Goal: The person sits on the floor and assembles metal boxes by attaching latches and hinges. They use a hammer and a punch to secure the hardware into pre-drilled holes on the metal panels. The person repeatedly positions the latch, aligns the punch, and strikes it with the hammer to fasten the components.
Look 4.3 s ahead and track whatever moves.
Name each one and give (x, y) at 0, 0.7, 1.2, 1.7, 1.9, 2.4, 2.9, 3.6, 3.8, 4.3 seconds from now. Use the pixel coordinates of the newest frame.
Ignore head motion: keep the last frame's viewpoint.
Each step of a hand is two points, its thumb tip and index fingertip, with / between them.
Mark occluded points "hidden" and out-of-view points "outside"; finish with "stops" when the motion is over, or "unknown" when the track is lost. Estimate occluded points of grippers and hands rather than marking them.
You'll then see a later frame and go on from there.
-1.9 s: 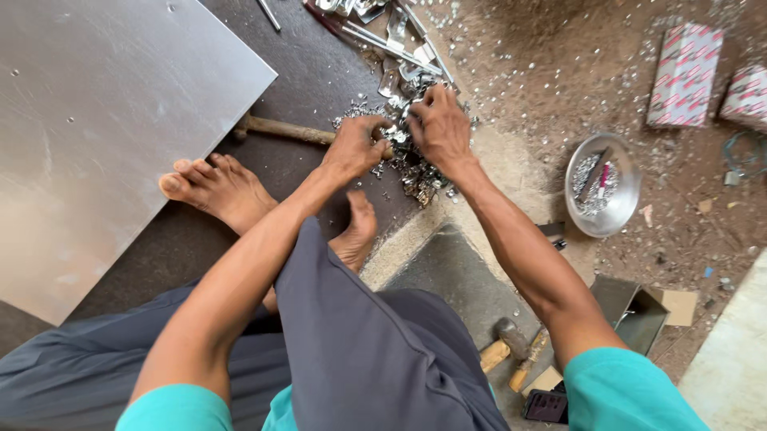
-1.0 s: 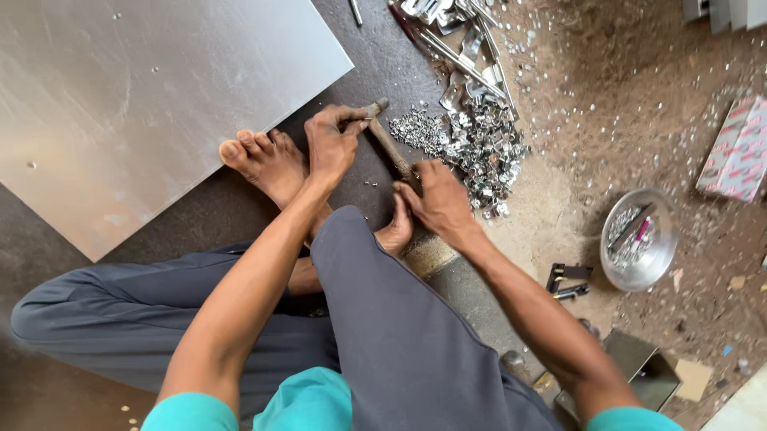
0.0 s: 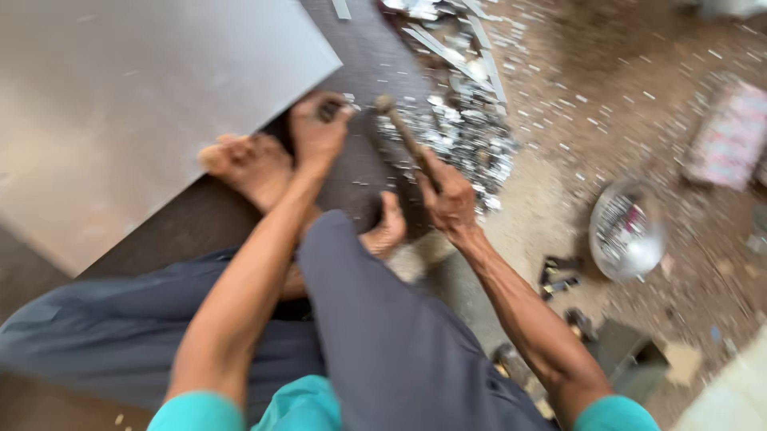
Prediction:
wooden-handled hammer: (405, 138) (382, 140) stops
steel latch bolt with hasp: hidden hidden hidden (509, 116) (387, 66) (241, 76) (200, 105) (205, 193) (210, 196) (128, 87)
small steel guide bracket: hidden hidden hidden hidden (273, 147) (225, 135) (219, 144) (265, 205) (270, 208) (190, 100)
small steel guide bracket: hidden hidden hidden hidden (246, 118) (246, 118) (246, 118) (205, 107) (218, 123) (201, 48)
small square latch catch: (348, 103) (287, 94) (229, 85) (313, 176) (262, 106) (262, 106) (262, 106) (262, 106) (262, 106) hidden
left hand: (349, 107)/(343, 98) (449, 118)/(446, 115) (246, 89)/(241, 81) (308, 175)/(324, 152) (174, 159)/(125, 135) (226, 147)/(203, 123) (227, 135)/(210, 116) (181, 105)/(174, 92) (196, 122)/(184, 106) (219, 127)/(218, 113)
right hand: (417, 173)/(426, 144) (505, 118)/(503, 115) (475, 34)/(444, 23) (506, 124)/(508, 128) (423, 88)/(415, 80) (303, 104)/(306, 100) (292, 125)/(289, 135) (274, 172)/(281, 184) (279, 172)/(278, 182) (229, 103)/(216, 97)

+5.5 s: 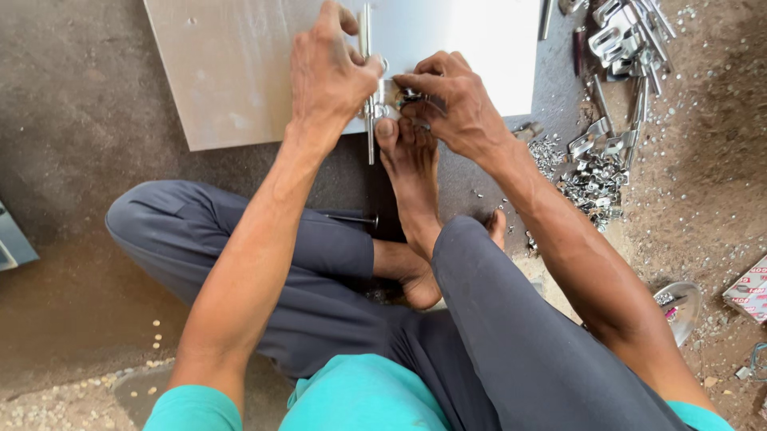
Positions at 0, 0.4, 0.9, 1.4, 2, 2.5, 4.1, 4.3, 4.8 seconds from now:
steel latch bolt with hasp: (373, 90) (386, 94) (386, 94) (373, 100) (370, 92) (369, 93) (372, 92) (372, 91) (357, 92)
dark red marker pen: (578, 50) (553, 59) (519, 71) (482, 84) (396, 112) (396, 112) (418, 41) (429, 55) (449, 82)
left hand: (370, 50)/(352, 31) (358, 33)/(328, 30) (286, 63)/(270, 20) (378, 91)/(339, 42) (382, 77)/(345, 71) (383, 80)/(347, 74) (387, 85)/(350, 47) (387, 84)/(350, 55) unknown
right hand: (408, 109)/(396, 77) (528, 84)/(539, 69) (567, 62)/(570, 52) (470, 90)/(473, 79) (389, 114)/(385, 101) (386, 115)/(381, 106) (384, 24)/(397, 40) (365, 23)/(382, 40) (450, 78)/(444, 82)

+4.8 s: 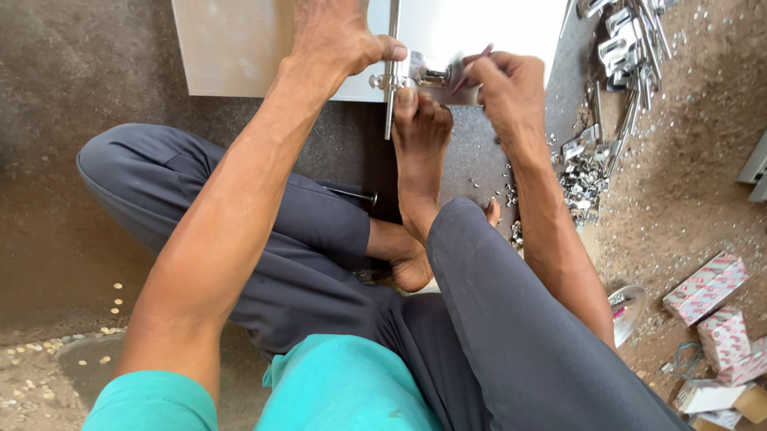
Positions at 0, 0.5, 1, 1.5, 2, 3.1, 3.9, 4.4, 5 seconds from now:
wooden-handled hammer: (537, 165) (537, 165) (537, 165) (537, 165) (537, 165) (537, 165) (537, 165) (517, 177) (510, 169)
rectangular sheet-metal panel: (378, 22) (378, 22) (378, 22) (378, 22) (378, 22) (368, 31) (399, 66) (409, 74) (409, 74)
steel latch bolt with hasp: (394, 61) (388, 56) (404, 63) (398, 59) (397, 57) (406, 178) stops
small square latch catch: hidden hidden (439, 71) (436, 71) (433, 72) hidden hidden (509, 125) (509, 125)
dark red marker pen: (472, 69) (426, 67) (459, 92) (465, 86) (495, 84) hidden hidden hidden hidden
dark steel punch: (351, 194) (351, 194) (351, 194) (351, 194) (351, 194) (351, 194) (351, 194) (340, 183) (397, 51)
right hand: (476, 65)/(467, 69) (433, 81)/(426, 73) (452, 93)/(454, 79) (456, 85)/(456, 74) (476, 93)/(481, 82) (516, 84)/(505, 90) (531, 66)/(528, 76) (511, 207)/(533, 197) (519, 218)/(520, 199)

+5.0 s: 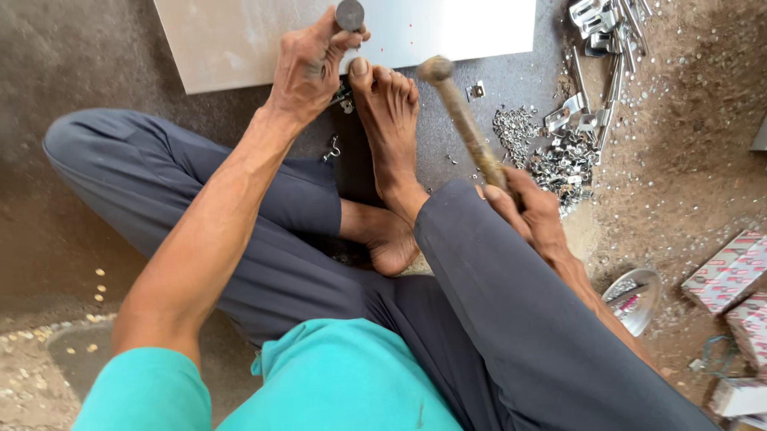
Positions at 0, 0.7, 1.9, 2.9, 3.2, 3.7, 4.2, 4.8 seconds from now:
wooden-handled hammer: (470, 129) (555, 96) (516, 88) (623, 84) (548, 77) (598, 78) (543, 122) (511, 26)
dark steel punch: (349, 20) (356, 29) (358, 29) (406, 20) (400, 26) (415, 17) (422, 15) outside
left hand: (357, 33)/(359, 17) (354, 34)/(357, 21) (359, 37)/(357, 29) (410, 14)/(408, 15) (387, 19)/(397, 13) (405, 31)/(414, 2) (408, 26)/(412, 17) outside
right hand: (495, 189)/(497, 171) (508, 158)/(504, 156) (504, 170)/(502, 154) (552, 145)/(539, 145) (505, 144)/(503, 144) (544, 168)/(528, 174) (501, 150)/(495, 161) (492, 78)/(502, 82)

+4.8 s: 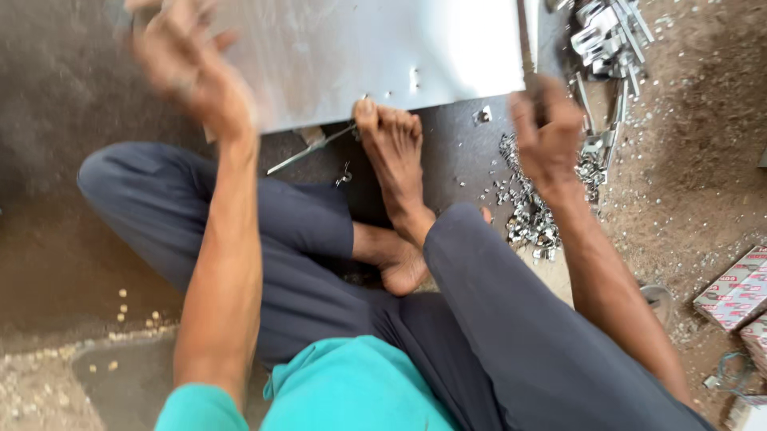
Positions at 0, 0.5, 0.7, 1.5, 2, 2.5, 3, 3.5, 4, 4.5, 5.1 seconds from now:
wooden-handled hammer: (527, 50) (466, 55) (478, 60) (459, 64) (507, 66) (525, 101) (522, 66) (474, 73) (487, 164) stops
steel latch bolt with hasp: (314, 145) (314, 145) (314, 145) (314, 145) (314, 145) (314, 145) (314, 145) (314, 145) (314, 145) (326, 158) (352, 158)
small steel guide bracket: (344, 175) (344, 175) (344, 175) (344, 175) (344, 175) (344, 175) (344, 175) (344, 175) (344, 175) (344, 175) (378, 179)
dark steel punch: (150, 14) (318, 18) (373, 19) (376, 13) hidden hidden (376, 10) (385, 4) (380, 162) stops
right hand: (511, 96)/(522, 99) (469, 115)/(477, 93) (481, 122)/(490, 91) (475, 123)/(475, 99) (496, 125)/(499, 124) (496, 122)/(496, 115) (515, 137)/(521, 132) (487, 145)/(493, 129) (519, 174)/(533, 158) (548, 143)/(555, 126) (551, 142)/(554, 142)

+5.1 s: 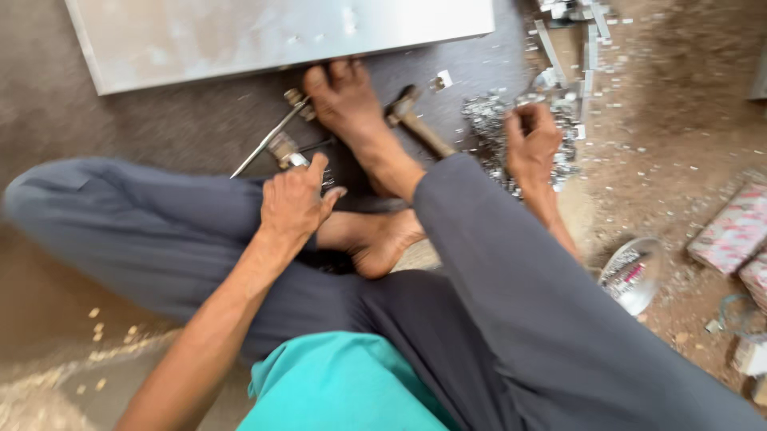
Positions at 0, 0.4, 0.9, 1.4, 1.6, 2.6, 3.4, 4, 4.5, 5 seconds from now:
rectangular sheet-metal panel: (282, 24) (282, 24) (282, 24) (282, 24) (282, 24) (282, 24) (282, 24) (282, 24) outside outside
small steel guide bracket: (323, 163) (339, 165) (411, 106) (384, 90) (365, 92) (357, 72) (346, 29) (317, 2) hidden hidden
left hand: (337, 188)/(322, 166) (326, 171)/(323, 159) (396, 123)/(399, 107) (385, 122)/(388, 101) (373, 125)/(376, 105) (344, 83)/(341, 84) (337, 28)/(345, 19) (321, 14)/(319, 1) (189, 32)/(199, 35) (234, 1)/(249, 3)
right hand: (510, 113)/(514, 113) (524, 100)/(528, 95) (469, 112)/(470, 112) (398, 118)/(401, 106) (391, 118)/(395, 110) (388, 64)/(388, 43) (368, 21)/(363, 11) (349, 42)/outside (322, 44)/(322, 14) (305, 0)/(304, 2)

